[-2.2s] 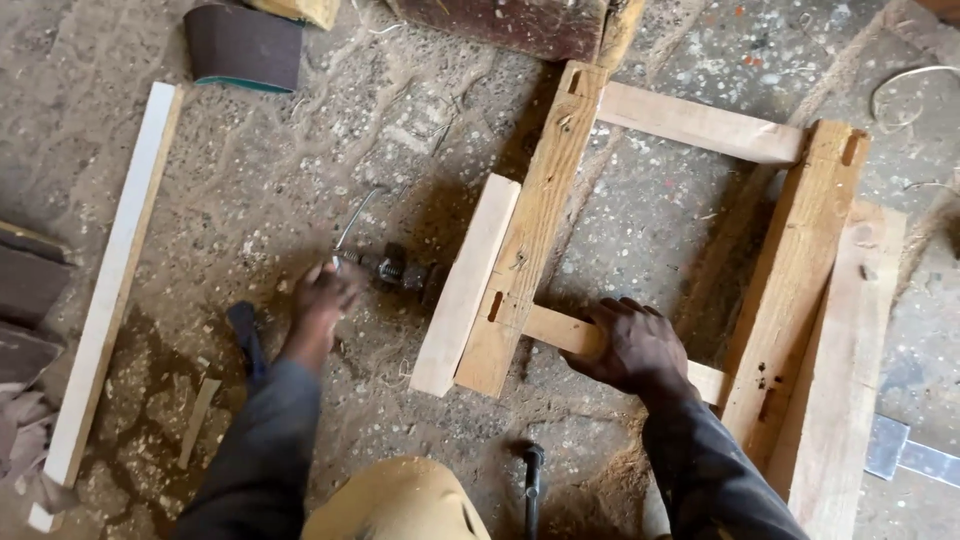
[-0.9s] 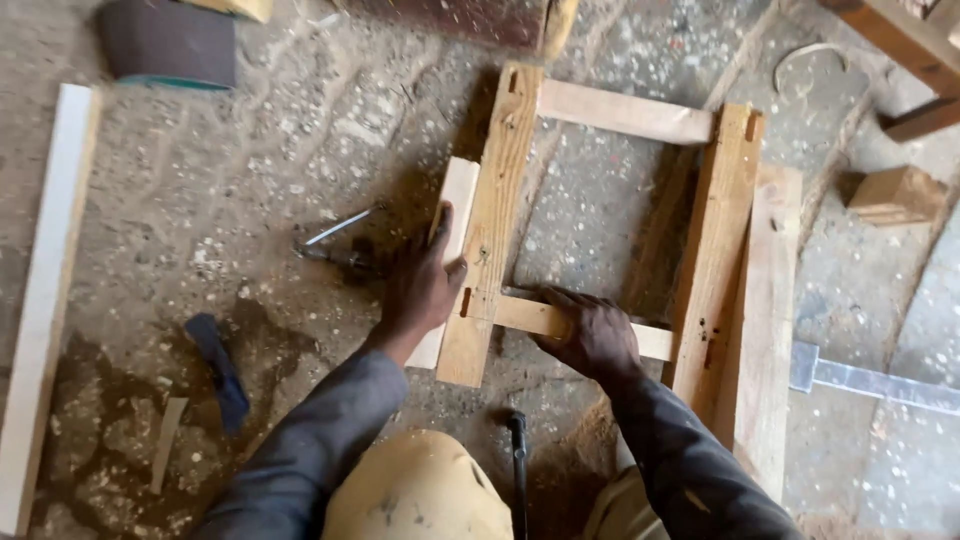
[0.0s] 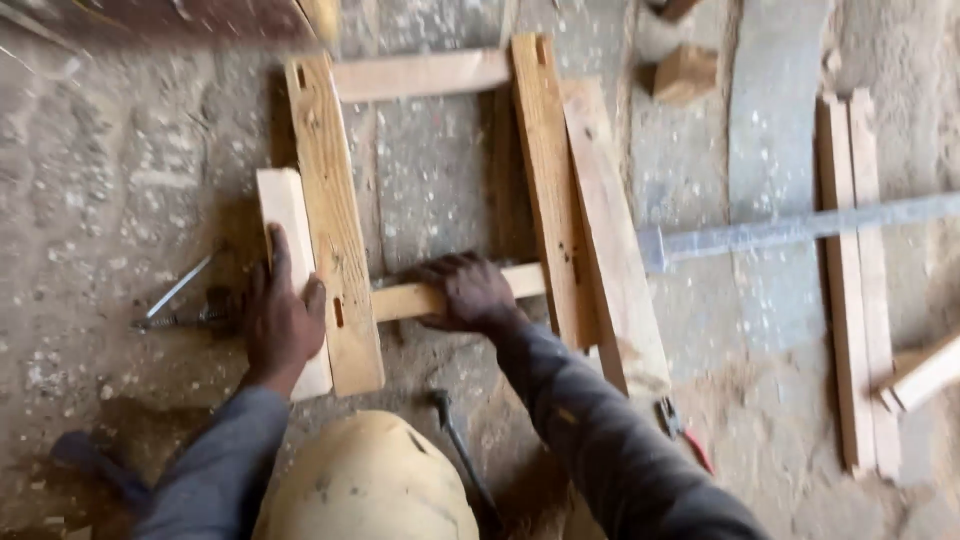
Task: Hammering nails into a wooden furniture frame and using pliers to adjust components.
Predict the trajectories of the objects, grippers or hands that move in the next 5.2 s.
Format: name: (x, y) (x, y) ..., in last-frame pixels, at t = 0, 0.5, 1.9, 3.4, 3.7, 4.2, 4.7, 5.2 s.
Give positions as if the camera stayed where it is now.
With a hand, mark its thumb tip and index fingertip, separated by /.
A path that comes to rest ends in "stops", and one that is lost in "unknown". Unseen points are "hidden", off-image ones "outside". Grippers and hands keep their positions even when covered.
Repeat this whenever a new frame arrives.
wooden furniture frame: (442, 202) (453, 195) (453, 195) (435, 291) (453, 364) (449, 397) (461, 371) (454, 365)
short pale wooden block: (293, 280) (312, 251) (314, 261) (386, 282) stops
long metal bar clamp with screw handle: (214, 312) (214, 312) (214, 312) (177, 320) (192, 324) (198, 313) (212, 282) (218, 286)
left hand: (314, 281)/(278, 230) (324, 273)/(285, 220) (318, 294)/(282, 238) (432, 358)/(409, 362) (457, 430)/(435, 434) (463, 472)/(453, 501) (469, 302)/(450, 249) (471, 273)/(454, 253)
right hand: (418, 320)/(412, 276) (721, 172)/(775, 173) (691, 210)/(741, 184) (638, 196)/(648, 200) (645, 193)/(656, 198) (639, 187)/(646, 191) (652, 181)/(659, 185) (651, 192)/(657, 192)

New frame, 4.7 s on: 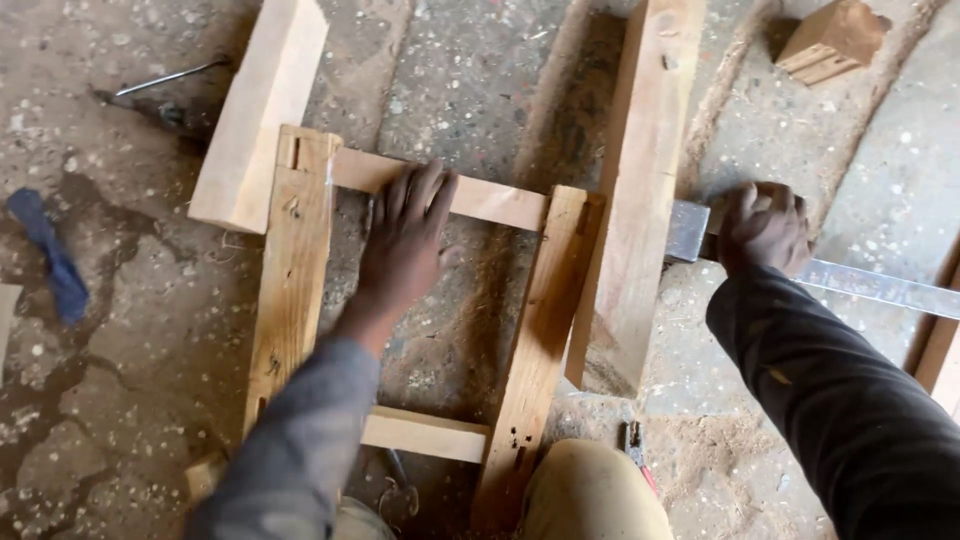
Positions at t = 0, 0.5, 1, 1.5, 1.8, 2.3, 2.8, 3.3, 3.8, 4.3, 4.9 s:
wooden furniture frame: (413, 322) (412, 313) (429, 348) (429, 348) (431, 343) (433, 357) (448, 335) (458, 351) (446, 356) stops
short pale wooden block: (259, 108) (259, 108) (281, 137) (271, 159) (256, 162) (247, 176) (269, 174) (313, 201) stops
long metal bar clamp with screw handle: (180, 116) (187, 120) (181, 151) (193, 151) (188, 145) (208, 159) (208, 159) (249, 178) (235, 172) (262, 189) (276, 198)
left hand: (454, 248)/(449, 173) (471, 215)/(461, 185) (320, 166)/(260, 121) (279, 226)/(221, 180) (358, 233)/(288, 182) (347, 255)/(294, 199) (335, 249)/(293, 195) (176, 140)/(169, 119) (124, 114)/(146, 162) (176, 174)/(193, 176) (209, 142)/(214, 164)
right hand: (750, 186)/(758, 196) (743, 199)/(751, 204) (743, 204)/(747, 211) (747, 202)/(752, 212) (751, 199)/(753, 208) (602, 198)/(585, 174) (406, 230)/(399, 185) (409, 237)/(397, 193) (402, 229)/(391, 188) (406, 233)/(397, 191) (408, 232)/(401, 192)

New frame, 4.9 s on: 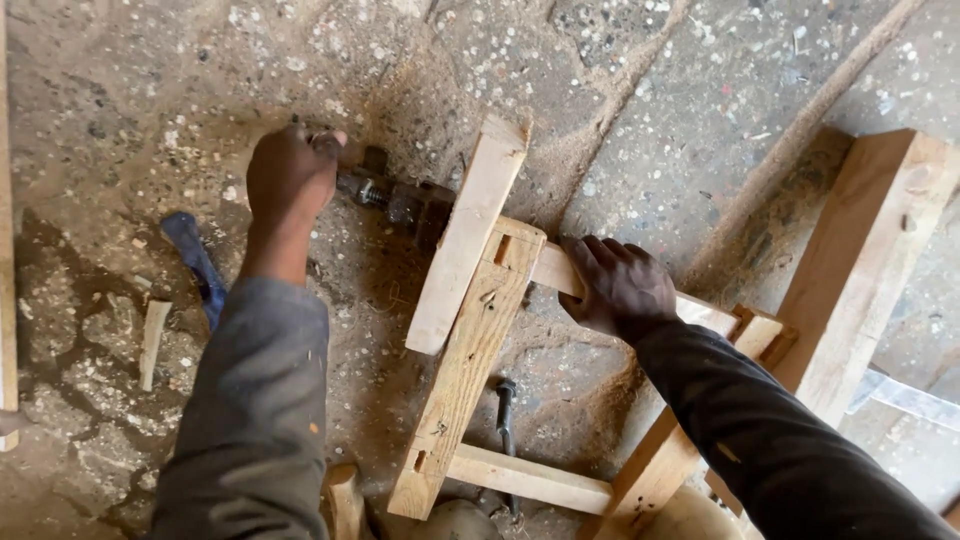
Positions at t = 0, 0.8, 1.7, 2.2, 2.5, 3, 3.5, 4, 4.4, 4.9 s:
wooden furniture frame: (570, 393) (569, 403) (572, 409) (572, 415) (563, 409) (554, 411) (561, 416) stops
long metal bar clamp with screw handle: (386, 198) (396, 203) (389, 213) (384, 215) (386, 209) (376, 209) (389, 212) (400, 205) stops
left hand: (325, 138)/(321, 157) (309, 190)/(309, 206) (273, 212)/(275, 215) (316, 45)/(327, 52) (176, 259)/(224, 270) (295, 179)/(280, 172) (336, 143)/(324, 156) (266, 116)/(288, 129) (317, 163)/(292, 145) (319, 158)/(344, 171)
right hand: (566, 289)/(566, 246) (572, 296)/(570, 248) (568, 304)/(570, 254) (564, 308)/(573, 265) (559, 305)/(568, 259) (557, 312)/(565, 259) (563, 312)/(574, 266) (566, 311)/(575, 252) (566, 312)/(567, 264) (563, 304)/(571, 267)

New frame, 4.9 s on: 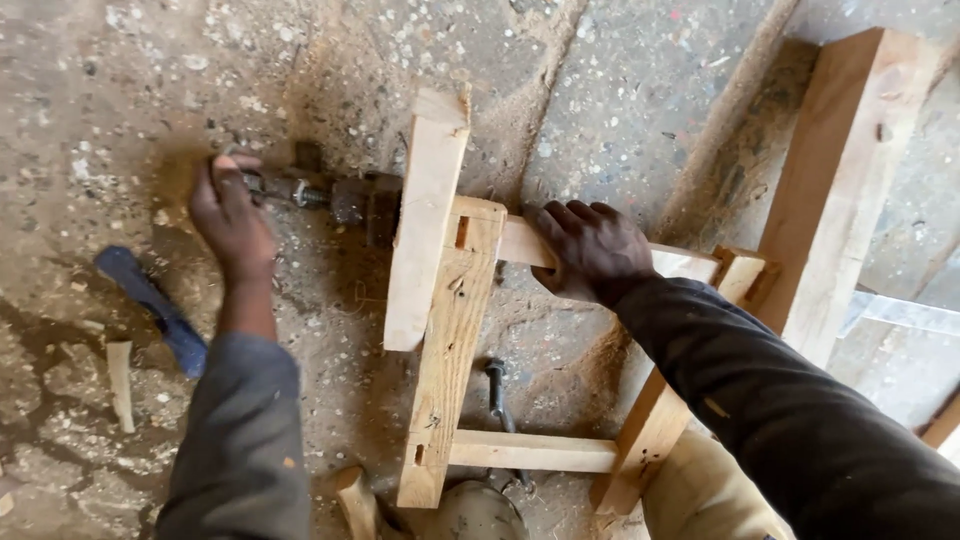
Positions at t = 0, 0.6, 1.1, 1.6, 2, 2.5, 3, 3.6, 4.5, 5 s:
wooden furniture frame: (562, 363) (567, 364) (571, 361) (568, 360) (566, 364) (569, 363) (562, 349) (566, 344) (580, 351) (583, 349)
short pale wooden block: (426, 220) (426, 220) (426, 220) (426, 220) (426, 220) (426, 220) (419, 175) (416, 191) (446, 208) (446, 208)
long metal bar clamp with screw handle: (333, 198) (278, 188) (322, 202) (326, 193) (321, 198) (332, 191) (305, 184) (305, 184) (345, 196) (337, 195)
left hand: (222, 160)/(258, 167) (380, 157)/(361, 131) (209, 193)/(238, 202) (194, 94)/(96, 54) (207, 231)/(189, 232) (118, 247)/(20, 179) (429, 128)/(387, 83) (423, 143)/(392, 110) (223, 195)/(199, 179) (183, 184)/(184, 182)
right hand: (534, 260)/(534, 218) (536, 262)/(537, 212) (533, 264)/(534, 210) (540, 260)/(542, 207) (536, 264)/(540, 215) (542, 265)/(544, 204) (536, 251)/(530, 187) (537, 252)/(537, 187) (546, 256)/(549, 208) (547, 253)/(552, 204)

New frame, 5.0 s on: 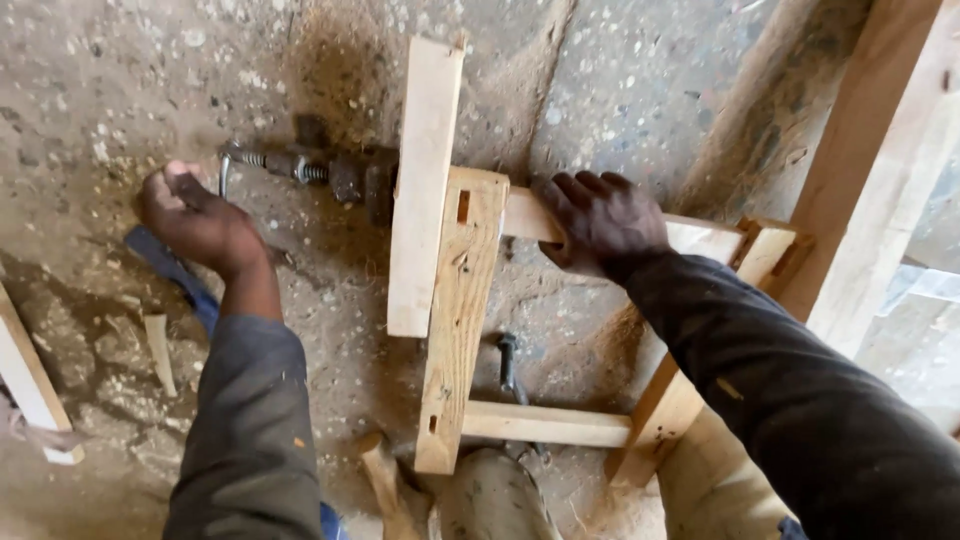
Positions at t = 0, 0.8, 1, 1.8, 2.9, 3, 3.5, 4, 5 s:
long metal bar clamp with screw handle: (330, 174) (329, 175) (332, 169) (331, 163) (336, 181) (336, 180) (336, 165) (342, 170) (327, 150)
left hand: (174, 166)/(176, 165) (186, 151)/(233, 202) (203, 133)/(220, 179) (137, 54)/(166, 84) (233, 180)/(269, 189) (221, 172)/(248, 186) (172, 47)/(200, 123) (222, 119)/(182, 108) (167, 215)/(191, 170)

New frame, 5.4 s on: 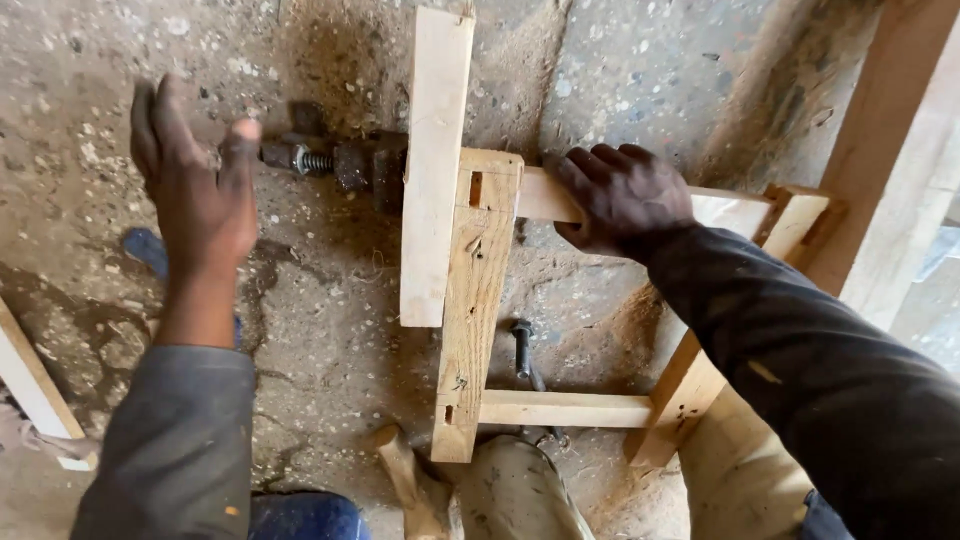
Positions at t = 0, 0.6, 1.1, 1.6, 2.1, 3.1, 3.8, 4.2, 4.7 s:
wooden furniture frame: (597, 315) (601, 318) (604, 323) (607, 319) (610, 313) (620, 299) (596, 312) (591, 324) (592, 326)
long metal bar clamp with screw handle: (333, 162) (330, 155) (335, 163) (337, 167) (332, 156) (353, 152) (354, 159) (356, 164) (319, 167)
left hand: (240, 120)/(165, 76) (236, 103)/(225, 101) (195, 167)/(227, 197) (288, 171)/(233, 122) (229, 125)/(251, 151) (187, 105)/(238, 177) (280, 160)/(225, 120) (253, 156)/(277, 151) (237, 93)/(246, 110)
right hand: (557, 209)/(553, 151) (564, 212)/(566, 158) (561, 220)/(565, 168) (559, 213)/(562, 179) (570, 208)/(566, 161) (577, 206)/(573, 141) (568, 214)/(562, 147) (560, 224)/(554, 160) (555, 212)/(556, 167)

